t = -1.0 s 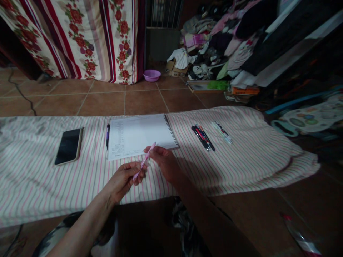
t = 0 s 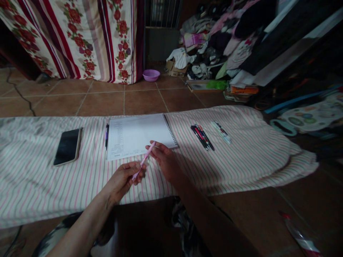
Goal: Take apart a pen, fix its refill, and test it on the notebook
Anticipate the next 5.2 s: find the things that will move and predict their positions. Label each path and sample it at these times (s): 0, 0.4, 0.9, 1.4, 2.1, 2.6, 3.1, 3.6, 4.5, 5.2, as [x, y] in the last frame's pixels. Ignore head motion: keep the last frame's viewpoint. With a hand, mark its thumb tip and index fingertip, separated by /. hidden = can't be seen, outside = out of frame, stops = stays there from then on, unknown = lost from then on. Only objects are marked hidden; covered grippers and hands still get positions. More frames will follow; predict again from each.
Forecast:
right hand: [152, 147]/[151, 144] [150, 149]/[152, 148] [149, 150]/[151, 148] [150, 149]/[149, 147] [149, 150]/[149, 150] [149, 150]/[148, 149] [150, 150]/[147, 148] [151, 148]/[148, 147] [149, 149]/[151, 153] [155, 147]/[152, 150]

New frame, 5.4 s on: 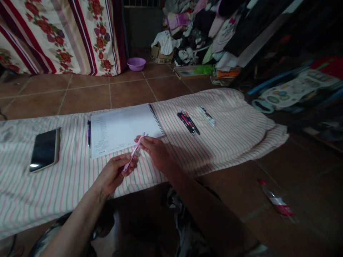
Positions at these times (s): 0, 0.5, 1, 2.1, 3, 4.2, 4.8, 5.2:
right hand: [141, 138]/[137, 140] [145, 137]/[143, 145] [143, 137]/[139, 140] [141, 139]/[142, 143] [143, 139]/[139, 138] [143, 139]/[140, 138] [144, 138]/[141, 138] [143, 137]/[141, 141]

